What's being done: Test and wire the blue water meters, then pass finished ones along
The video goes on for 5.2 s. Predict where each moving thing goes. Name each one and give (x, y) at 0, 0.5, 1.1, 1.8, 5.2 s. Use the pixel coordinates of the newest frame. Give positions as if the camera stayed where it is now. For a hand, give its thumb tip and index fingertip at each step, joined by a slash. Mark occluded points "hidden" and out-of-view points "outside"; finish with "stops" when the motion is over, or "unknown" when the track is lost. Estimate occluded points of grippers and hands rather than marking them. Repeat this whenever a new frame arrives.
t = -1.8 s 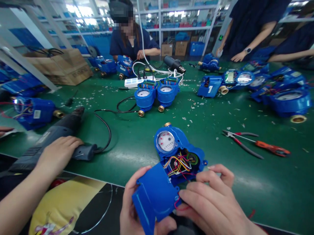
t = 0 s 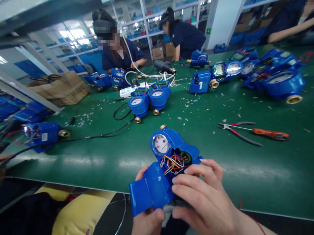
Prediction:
blue plastic meter cover module: (151, 189) (155, 185) (161, 192) (164, 194) (157, 198)
left hand: (163, 210)/(145, 171) (157, 200)/(151, 173) (175, 219)/(155, 169) (179, 214)/(152, 173) (173, 231)/(143, 171)
right hand: (174, 209)/(175, 193) (181, 189)/(182, 200) (188, 192)/(185, 205) (187, 174)/(184, 180) unknown

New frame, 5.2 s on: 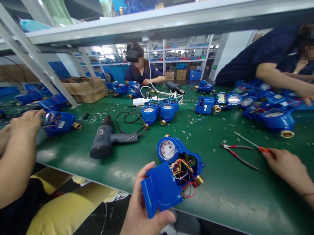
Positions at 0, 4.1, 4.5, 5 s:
blue plastic meter cover module: (161, 189) hidden (169, 191) (167, 189)
red and black cutting pliers: (236, 152) (210, 188) (205, 184) (203, 184)

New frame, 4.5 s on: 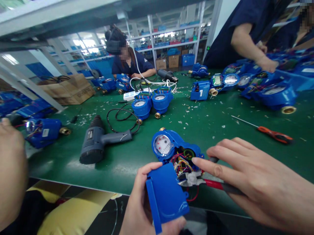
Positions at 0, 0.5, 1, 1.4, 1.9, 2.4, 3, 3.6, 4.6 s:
blue plastic meter cover module: (166, 195) (162, 193) (155, 191) (157, 183) (152, 186) (191, 208) (194, 198) stops
red and black cutting pliers: (206, 179) (204, 178) (240, 144) (206, 187) (210, 182) (215, 201) (234, 212) (227, 211) (243, 204)
left hand: (186, 211)/(157, 167) (183, 213)/(156, 166) (179, 213)/(150, 163) (169, 199)/(153, 165) (166, 190)/(152, 166) (189, 208)/(174, 185) (191, 198)/(184, 192) (187, 200)/(184, 191) (188, 202)/(183, 193)
right hand: (223, 174)/(195, 164) (222, 178)/(195, 165) (229, 153)/(219, 137) (220, 183)/(197, 164) (211, 191)/(202, 169) (210, 203)/(204, 199) (254, 225)/(227, 196) (238, 215)/(216, 187) (261, 217)/(234, 187)

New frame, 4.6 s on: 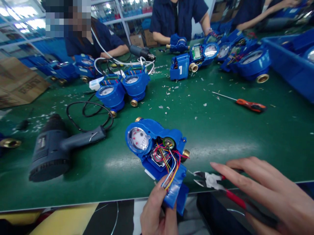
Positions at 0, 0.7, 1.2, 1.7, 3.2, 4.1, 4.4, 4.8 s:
red and black cutting pliers: (226, 186) (206, 189) (249, 170) (227, 191) (202, 195) (202, 195) (202, 194) (208, 186)
left hand: (173, 194)/(166, 188) (170, 193)/(170, 187) (170, 191)/(162, 191) (170, 195)/(163, 196) (164, 194)/(162, 197) stops
right hand: (242, 194)/(216, 171) (218, 191)/(195, 174) (248, 174)/(235, 151) (236, 192)/(217, 168) (224, 198)/(196, 182) (223, 199)/(196, 181) (219, 197)/(195, 184) (221, 188)/(199, 174)

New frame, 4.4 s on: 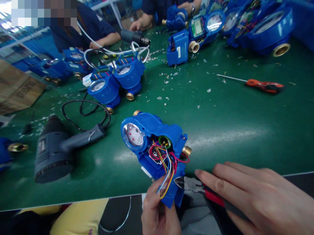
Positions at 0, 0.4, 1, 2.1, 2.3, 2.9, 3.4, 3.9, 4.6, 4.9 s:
blue plastic meter cover module: (174, 187) (174, 187) (174, 188) (174, 188) (174, 187) (174, 188) (173, 188) (170, 196) (170, 194) (171, 191)
red and black cutting pliers: (208, 191) (214, 184) (207, 191) (208, 187) (206, 187) (211, 180) (228, 205) (186, 184) (195, 181) (217, 200)
left hand: (167, 189)/(166, 192) (167, 189)/(165, 193) (167, 190)/(166, 194) (168, 190)/(167, 193) (168, 191)/(166, 192) (168, 191)/(167, 192) (166, 191)/(161, 191) (163, 193)/(160, 187) (165, 193)/(160, 191) (167, 192)/(160, 197)
right hand: (227, 194)/(199, 181) (230, 186)/(204, 171) (229, 194)/(199, 175) (227, 189)/(199, 171) (225, 187)/(196, 170) (226, 182)/(200, 168) (230, 185)/(214, 189) (180, 172)/(184, 183) (188, 178)/(191, 183) (230, 211)/(210, 179)

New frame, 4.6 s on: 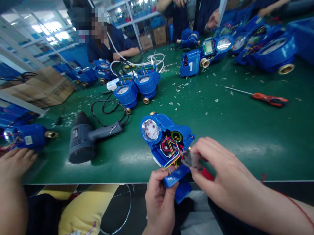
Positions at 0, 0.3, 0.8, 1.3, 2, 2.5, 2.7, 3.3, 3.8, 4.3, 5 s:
blue plastic meter cover module: (179, 181) (180, 177) (181, 176) (180, 177) (181, 177) (181, 178) (180, 178) (180, 177) (180, 177) (181, 178) (179, 174)
red and black cutting pliers: (201, 167) (219, 186) (207, 185) (208, 187) (208, 184) (208, 186) (207, 187) (210, 185) (208, 189) (206, 194) (193, 213)
right hand: (196, 166)/(198, 167) (230, 197)/(214, 168) (220, 188)/(197, 172) (224, 187)/(199, 175) (223, 185)/(200, 175) (222, 188)/(199, 178) (214, 188)/(196, 172) (226, 187)/(200, 177) (227, 193)/(198, 175) (222, 195)/(197, 179) (204, 199)/(187, 191)

